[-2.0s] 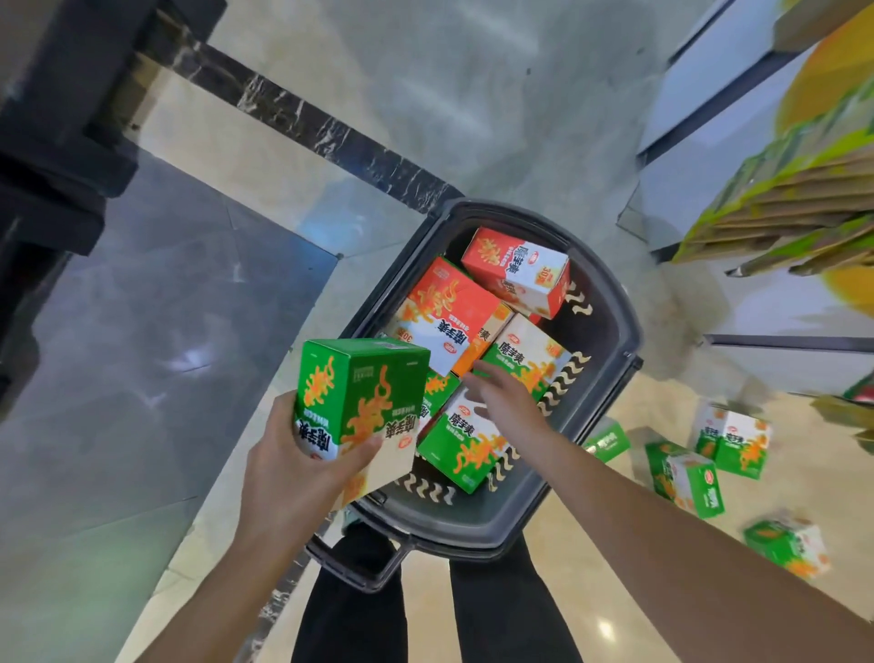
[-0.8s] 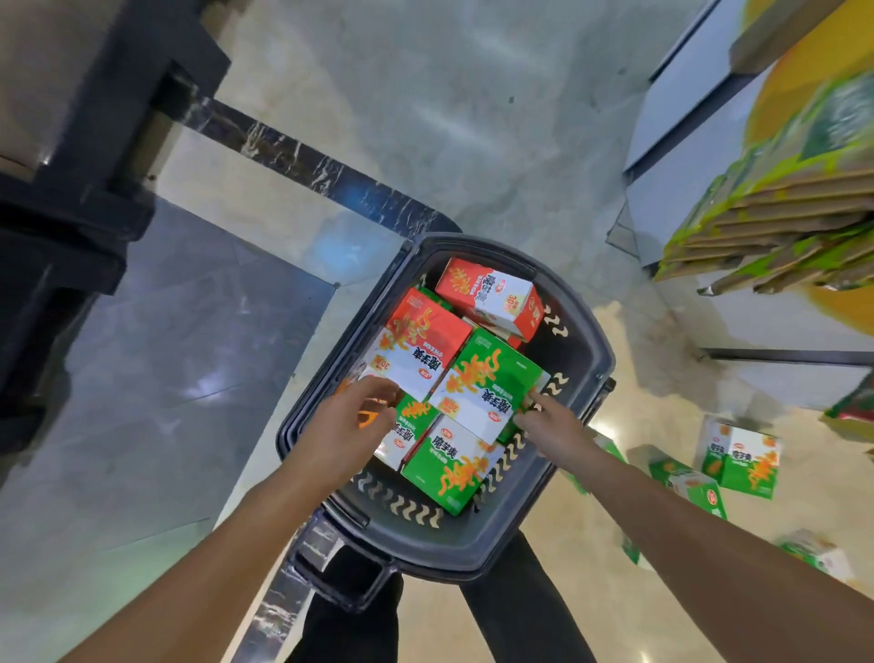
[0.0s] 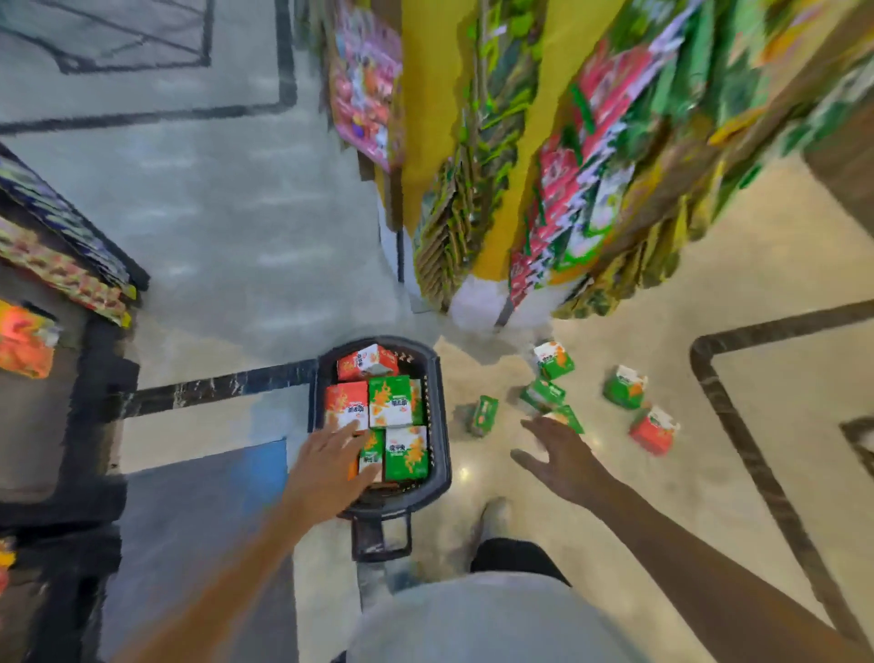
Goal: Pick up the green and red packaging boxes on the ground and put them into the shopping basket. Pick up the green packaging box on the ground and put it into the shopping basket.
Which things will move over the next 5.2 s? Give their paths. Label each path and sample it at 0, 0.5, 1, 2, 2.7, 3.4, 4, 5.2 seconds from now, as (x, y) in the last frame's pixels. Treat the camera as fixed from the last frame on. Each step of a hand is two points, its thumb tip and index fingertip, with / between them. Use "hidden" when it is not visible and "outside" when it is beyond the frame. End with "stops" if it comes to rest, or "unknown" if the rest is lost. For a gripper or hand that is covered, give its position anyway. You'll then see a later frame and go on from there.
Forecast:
green and white snack box: (544, 395) (544, 395) (544, 395) (544, 395) (583, 385) (629, 404) (620, 403) (791, 321)
red and white snack box: (655, 431) (655, 431) (655, 431) (655, 431) (655, 431) (661, 431) (649, 423) (859, 347)
left hand: (382, 461)/(370, 433) (621, 522)/(585, 458) (727, 539)/(718, 485) (560, 415)/(562, 384) (584, 396)/(585, 378) (639, 408)/(623, 398) (631, 408)/(613, 397) (820, 322)/(780, 307)
right hand: (511, 450)/(523, 435) (781, 582)/(799, 543) outside (664, 441)/(666, 429) (655, 442)/(657, 432) (650, 427)/(667, 442) (637, 418)/(657, 433) (868, 355)/outside

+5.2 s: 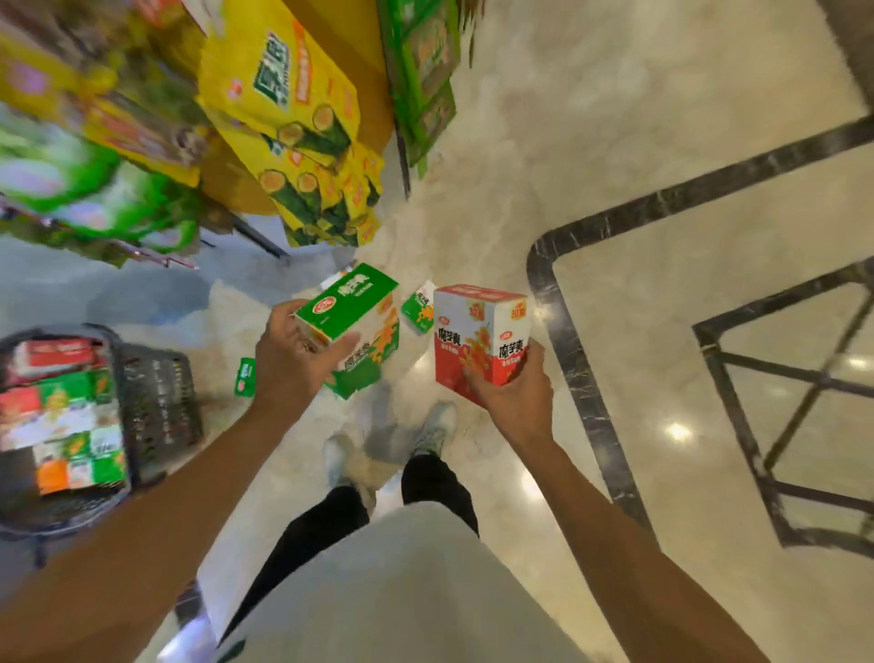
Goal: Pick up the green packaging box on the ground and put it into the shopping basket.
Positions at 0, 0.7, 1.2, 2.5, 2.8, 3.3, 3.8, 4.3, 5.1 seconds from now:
green and white snack box: (350, 328) outside outside outside outside (13, 477) (12, 480) (18, 475) (18, 475)
red and white snack box: (481, 342) (14, 628) outside outside (23, 462) (55, 473) (82, 463) (84, 452) (84, 452)
left hand: (362, 337)/(319, 312) outside outside outside outside outside/(2, 497) outside/(4, 502) (7, 511)/(9, 495) outside
right hand: (465, 367)/(512, 343) outside/(44, 595) outside outside (11, 478)/(38, 447) (33, 485)/(78, 471) (54, 465)/(116, 451) (60, 472)/(92, 447) outside

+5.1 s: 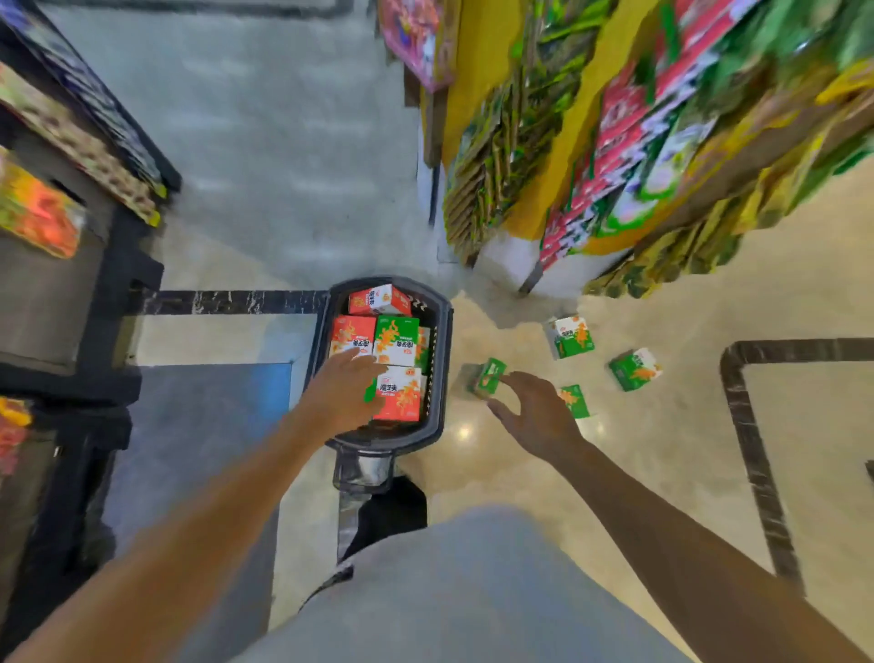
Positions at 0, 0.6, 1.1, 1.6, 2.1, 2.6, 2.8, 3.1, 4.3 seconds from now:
green and white snack box: (635, 368) (635, 368) (635, 368) (635, 368) (635, 368) (635, 368) (635, 368) (635, 368) (611, 375)
left hand: (386, 395)/(385, 365) (683, 548)/(682, 490) (737, 467)/(735, 424) (732, 356)/(716, 324) (758, 374)/(717, 350) (636, 394)/(613, 382) (620, 399)/(595, 397) (581, 366)/(566, 351) (591, 414)/(565, 409)
right hand: (489, 404)/(499, 388) outside outside outside (867, 332)/(835, 305) (696, 366)/(681, 344) (661, 368)/(646, 343) (648, 364)/(626, 342) (610, 383)/(612, 360)

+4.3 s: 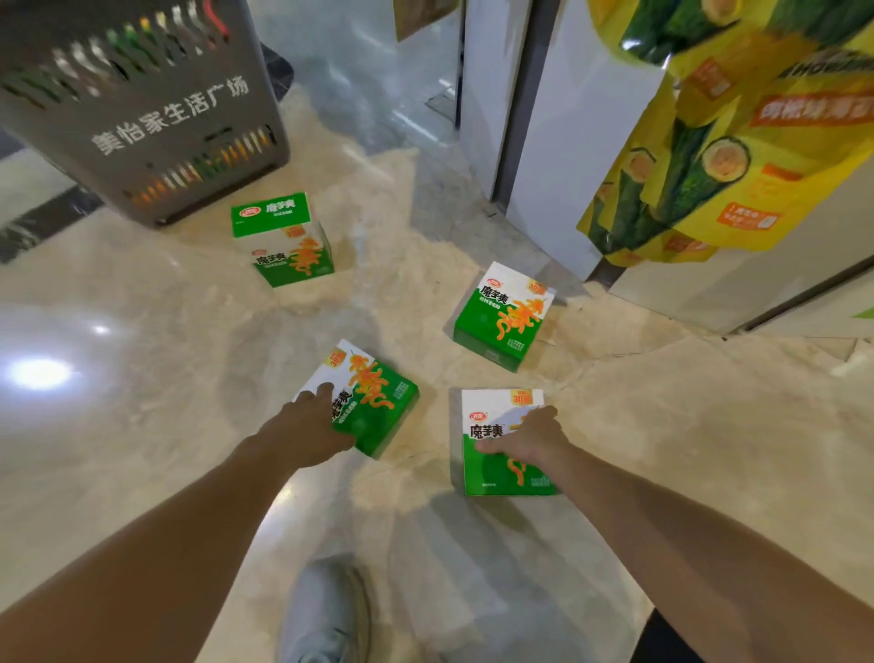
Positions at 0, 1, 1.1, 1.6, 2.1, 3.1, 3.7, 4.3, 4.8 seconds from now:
green and white snack box: (358, 396) (359, 397) (356, 392) (347, 389) (291, 450) hidden hidden hidden outside
green and white snack box: (508, 442) (435, 359) (427, 363) (427, 377) (438, 446) hidden hidden hidden outside
left hand: (355, 440)/(329, 389) (361, 396)/(327, 412) (360, 397)/(324, 394) (356, 387)/(325, 396) (297, 445)/(256, 444) unknown
right hand: (474, 439)/(538, 418) (421, 372)/(450, 328) (409, 378)/(433, 329) (408, 384)/(435, 333) (416, 452)/(473, 384) unknown

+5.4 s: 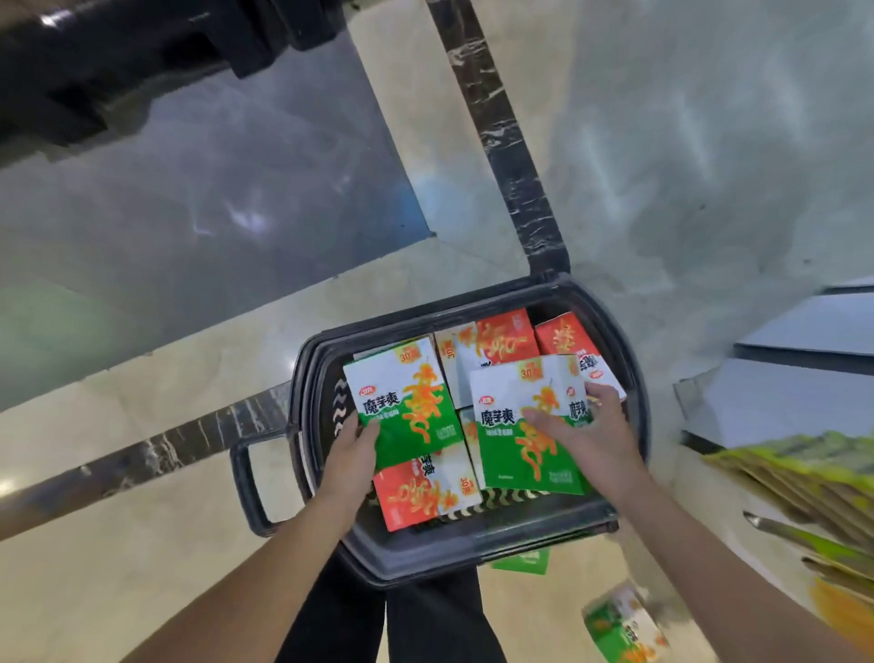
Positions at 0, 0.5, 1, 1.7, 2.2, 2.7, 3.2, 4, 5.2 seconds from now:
green and white snack box: (403, 403) (406, 395) (425, 413) (418, 411) stops
green and white snack box: (531, 424) (493, 371) (510, 385) stops
green and white snack box: (522, 561) (522, 561) (522, 561) (522, 561) (522, 561) (522, 561) (522, 561) (522, 561) (554, 631)
left hand: (373, 422)/(353, 410) (376, 426)/(379, 395) (403, 447)/(390, 416) outside unknown
right hand: (525, 418)/(573, 388) (497, 385)/(524, 345) (516, 411)/(555, 355) outside unknown

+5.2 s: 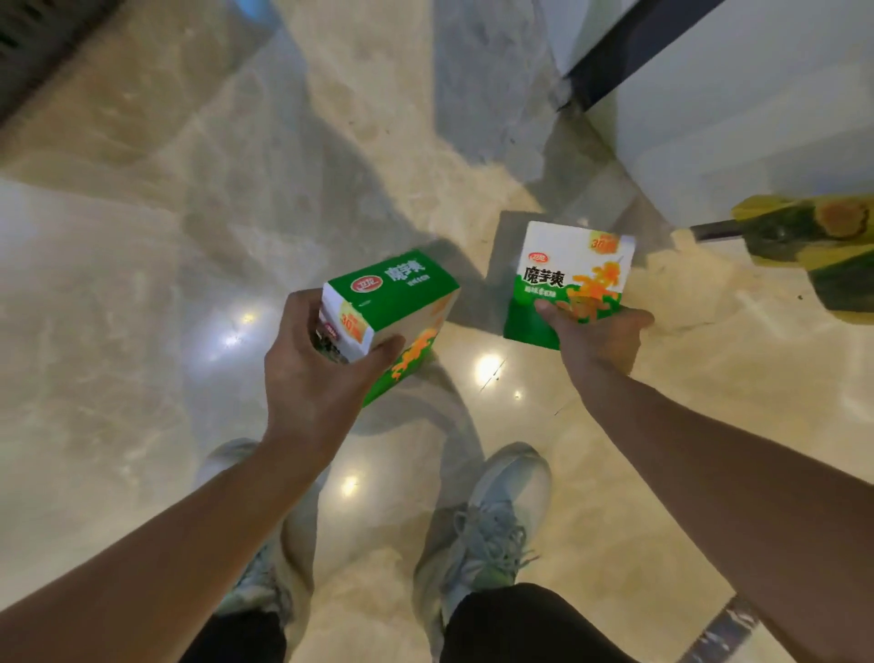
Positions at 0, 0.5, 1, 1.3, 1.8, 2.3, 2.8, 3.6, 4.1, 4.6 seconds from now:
green and white snack box: (388, 320) (94, 276) hidden hidden hidden hidden hidden hidden hidden hidden
green and white snack box: (568, 286) (475, 280) hidden hidden hidden hidden hidden hidden hidden hidden
left hand: (397, 341)/(344, 301) (120, 295)/outside unknown
right hand: (542, 302)/(614, 312) (455, 317)/(540, 275) unknown

